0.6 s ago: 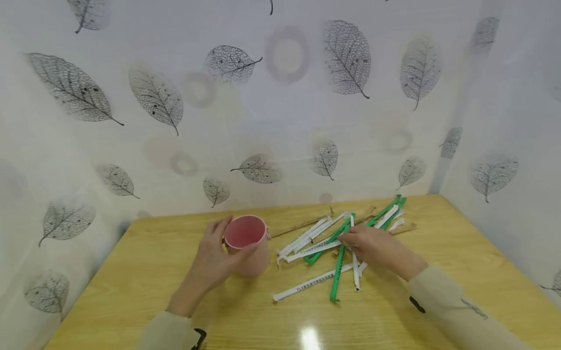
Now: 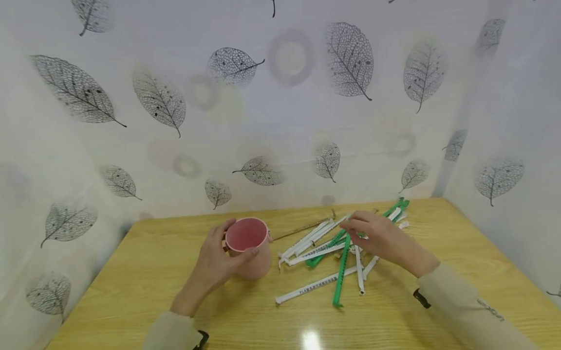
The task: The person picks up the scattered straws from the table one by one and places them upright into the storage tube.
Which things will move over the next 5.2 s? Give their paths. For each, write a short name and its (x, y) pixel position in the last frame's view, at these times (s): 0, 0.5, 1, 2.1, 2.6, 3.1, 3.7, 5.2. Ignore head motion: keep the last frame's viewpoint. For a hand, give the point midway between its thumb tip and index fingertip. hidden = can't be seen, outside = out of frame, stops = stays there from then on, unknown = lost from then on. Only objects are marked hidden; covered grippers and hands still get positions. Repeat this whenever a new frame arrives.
brown paper-wrapped straw: (363, 227) (341, 215) (289, 186) (263, 212) (263, 222) (264, 224) (266, 221) (260, 217)
right hand: (344, 233) (333, 186) (291, 154) (261, 185) (260, 201) (261, 201) (268, 200) (292, 263)

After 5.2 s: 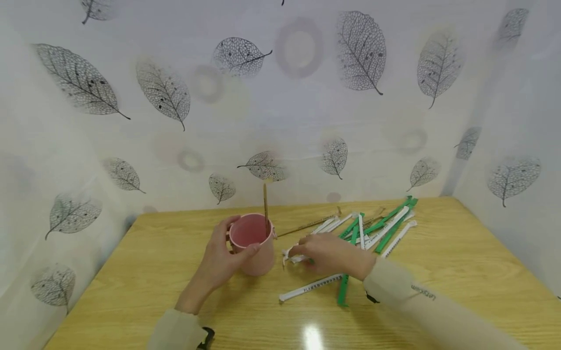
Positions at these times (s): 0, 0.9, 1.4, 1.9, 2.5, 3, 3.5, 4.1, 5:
white paper-wrapped straw: (323, 251) (322, 223) (318, 198) (286, 184) (267, 196) (268, 212) (268, 218) (247, 215) (247, 215)
green wrapped straw: (345, 232) (345, 232) (345, 232) (345, 232) (345, 232) (345, 232) (345, 232) (345, 232) (332, 241)
right hand: (297, 261) (302, 211) (312, 175) (290, 156) (266, 168) (266, 189) (266, 197) (279, 211) (324, 258)

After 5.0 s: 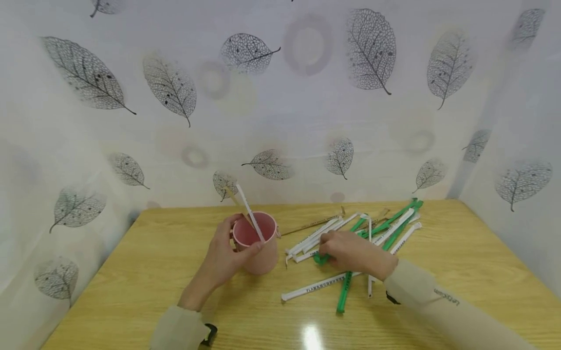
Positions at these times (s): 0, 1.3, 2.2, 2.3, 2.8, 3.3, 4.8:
green wrapped straw: (339, 242) (336, 214) (302, 196) (297, 192) (277, 188) (272, 205) (253, 209)
right hand: (328, 259) (315, 206) (301, 177) (297, 171) (280, 161) (271, 178) (292, 210)

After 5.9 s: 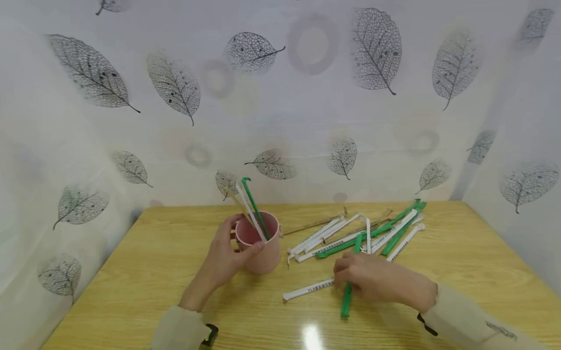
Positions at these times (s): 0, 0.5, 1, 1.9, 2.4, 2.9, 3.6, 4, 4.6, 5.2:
green wrapped straw: (352, 273) (349, 271) (331, 256) (320, 217) (300, 189) (282, 181) (276, 198) (271, 209) (272, 213) (257, 209)
right hand: (342, 289) (338, 299) (317, 262) (313, 201) (305, 164) (288, 156) (277, 174) (270, 190) (271, 196) (292, 219)

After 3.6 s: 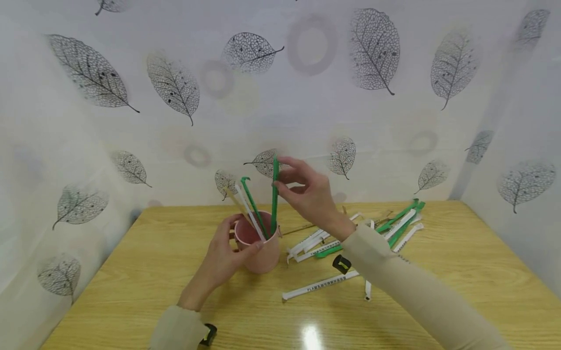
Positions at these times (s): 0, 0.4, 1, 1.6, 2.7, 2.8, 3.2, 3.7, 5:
green wrapped straw: (275, 197) (270, 209) (271, 213) (257, 209) stops
white wrapped straw with printed text: (323, 284) (323, 284) (323, 284) (323, 284) (323, 279) (322, 277) (317, 262) (318, 235) (287, 181)
right hand: (276, 173) (269, 190) (270, 196) (291, 218) (296, 290) (294, 288) (293, 260) (304, 222) (290, 154)

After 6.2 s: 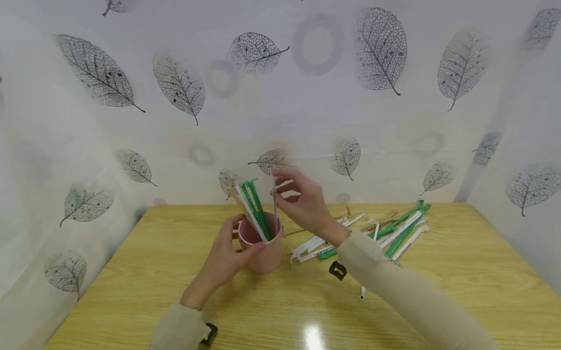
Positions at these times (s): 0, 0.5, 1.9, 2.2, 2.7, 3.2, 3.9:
green wrapped straw: hidden hidden (357, 243) (356, 243) (352, 242) (341, 234) (344, 218)
right hand: (273, 186) (274, 196) (328, 256) (329, 258) (324, 255) (317, 227) (323, 204)

